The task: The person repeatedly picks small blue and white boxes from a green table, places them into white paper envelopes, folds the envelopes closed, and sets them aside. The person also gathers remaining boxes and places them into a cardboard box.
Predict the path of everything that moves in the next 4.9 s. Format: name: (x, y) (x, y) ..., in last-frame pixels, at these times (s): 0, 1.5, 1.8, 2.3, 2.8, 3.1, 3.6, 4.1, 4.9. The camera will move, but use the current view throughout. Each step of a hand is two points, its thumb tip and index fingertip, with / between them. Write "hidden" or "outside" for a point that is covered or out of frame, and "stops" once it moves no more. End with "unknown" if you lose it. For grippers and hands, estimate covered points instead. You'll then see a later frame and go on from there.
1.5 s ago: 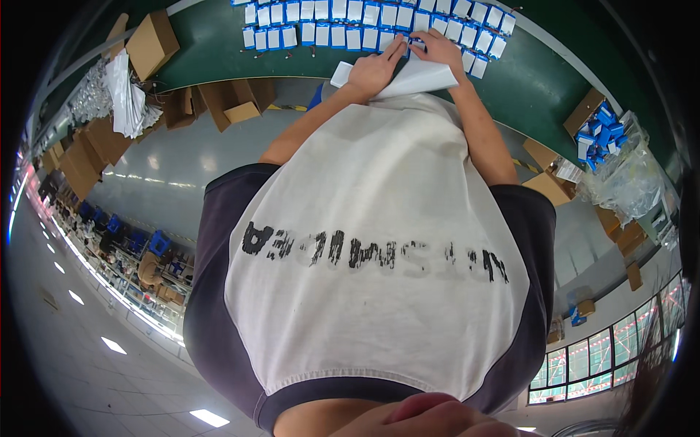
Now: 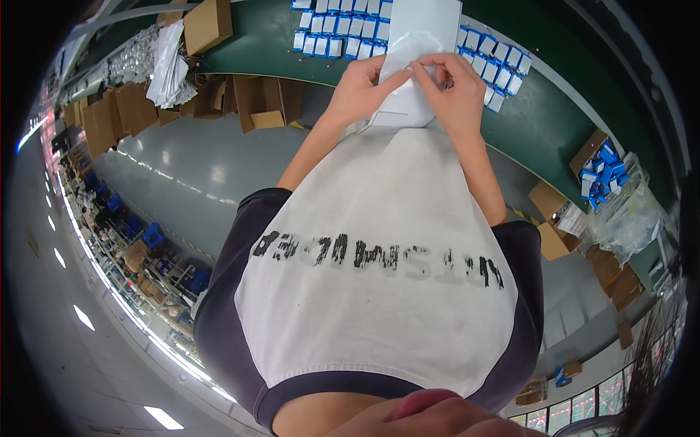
white paper sheet: (420, 55) (265, 20) stops
shallow open cardboard box: hidden hidden hidden hidden hidden hidden hidden outside (568, 127)
left hand: (407, 76)/(410, 69) (264, 24)/(253, 8) (301, 43)/(302, 32) (206, 44)/(200, 50) (218, 40)/(220, 43) (225, 33)/(221, 48) (229, 47)/(220, 44) outside (531, 136)/(540, 144)
right hand: (416, 69)/(426, 63) (392, 67)/(394, 67) (483, 114)/(485, 113) (443, 86)/(443, 85) (419, 131)/(417, 130) (420, 136)/(418, 136) (417, 124)/(416, 123) (404, 178)/(402, 174) (548, 143)/(549, 155)

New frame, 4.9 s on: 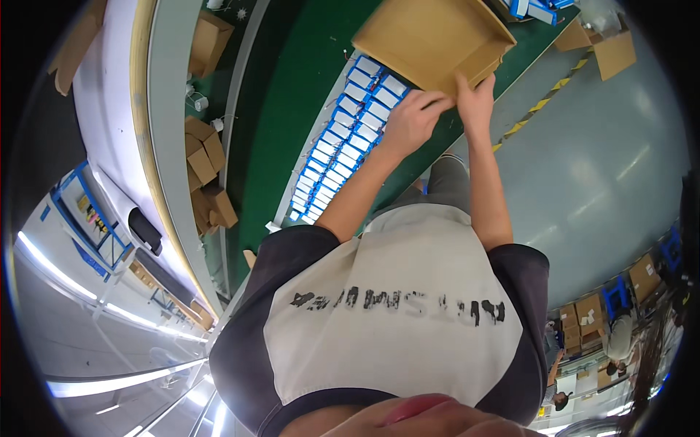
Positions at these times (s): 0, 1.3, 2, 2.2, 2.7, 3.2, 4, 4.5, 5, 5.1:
shallow open cardboard box: (433, 39) (471, 32) stops
bunch of small blue and white boxes: hidden (377, 164) (368, 179) (371, 180) (376, 185) (441, 89) (470, 33) stops
left hand: (436, 114)/(447, 103) (349, 196)/(351, 194) (366, 190)/(362, 170) (368, 188)/(366, 169) (368, 191)/(365, 175) (438, 94)/(414, 63) (320, 200)/(314, 206) (320, 195)/(327, 195) (331, 189)/(332, 189) (331, 188)/(333, 188)
right hand: (456, 76)/(479, 67) (411, 129)/(414, 111) (371, 179)/(365, 161) (369, 175)/(369, 165) (370, 171)/(368, 172) (458, 58)/(435, 54) (402, 74)/(412, 63) (411, 89)/(421, 76) (391, 107)/(395, 97) (392, 108)/(396, 98)

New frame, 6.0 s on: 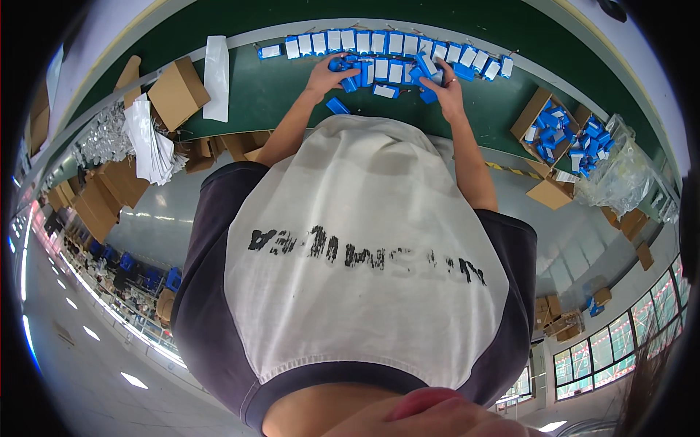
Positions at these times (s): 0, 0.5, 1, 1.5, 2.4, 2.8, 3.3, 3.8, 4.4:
bunch of small blue and white boxes: (388, 72) (390, 77) (386, 76) (391, 78) (553, 122) (551, 129) stops
handful of small blue and white boxes: hidden hidden hidden hidden (387, 84) (387, 84) (387, 84) (387, 108) (386, 83)
small blue and white box: (337, 107) (337, 107) (337, 107) (337, 107) (337, 107) (333, 104) (353, 108) (374, 113) hidden
small blue and white box: hidden hidden hidden hidden (502, 123) (487, 113) (397, 109) (409, 112) (389, 101)
left hand: (357, 72)/(348, 59) (388, 80)/(358, 54) (386, 72)/(372, 61) (393, 75)/(386, 68) (544, 121)/(544, 98) (335, 105)/(315, 92) (360, 108)/(359, 92) (381, 118)/(380, 99) (388, 77)/(381, 47)
right hand: (422, 80)/(434, 61) (402, 79)/(428, 65) (394, 81)/(405, 66) (391, 78)/(401, 67) (560, 133)/(563, 128) (478, 119)/(485, 101) (393, 114)/(407, 101) (401, 117)/(415, 104) (394, 110)/(395, 94)

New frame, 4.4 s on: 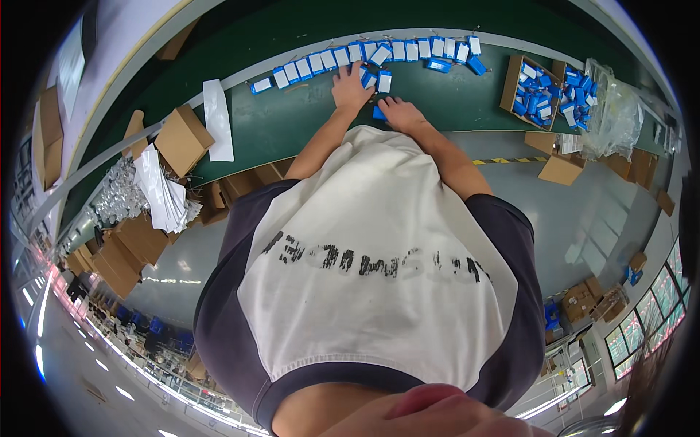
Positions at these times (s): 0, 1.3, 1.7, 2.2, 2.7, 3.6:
handful of small blue and white boxes: (372, 94) (394, 100) (439, 93) (554, 95) hidden hidden
left hand: (374, 90)/(359, 64) (380, 103)/(373, 96) (419, 96)/(415, 86) (533, 88)/(532, 69) (567, 98)/(556, 53) (572, 164)/(569, 115)
right hand: (387, 121)/(384, 106) (383, 101)/(382, 99) (432, 87)/(424, 87) (550, 96)/(552, 91) (570, 102)/(589, 85) (576, 148)/(594, 140)

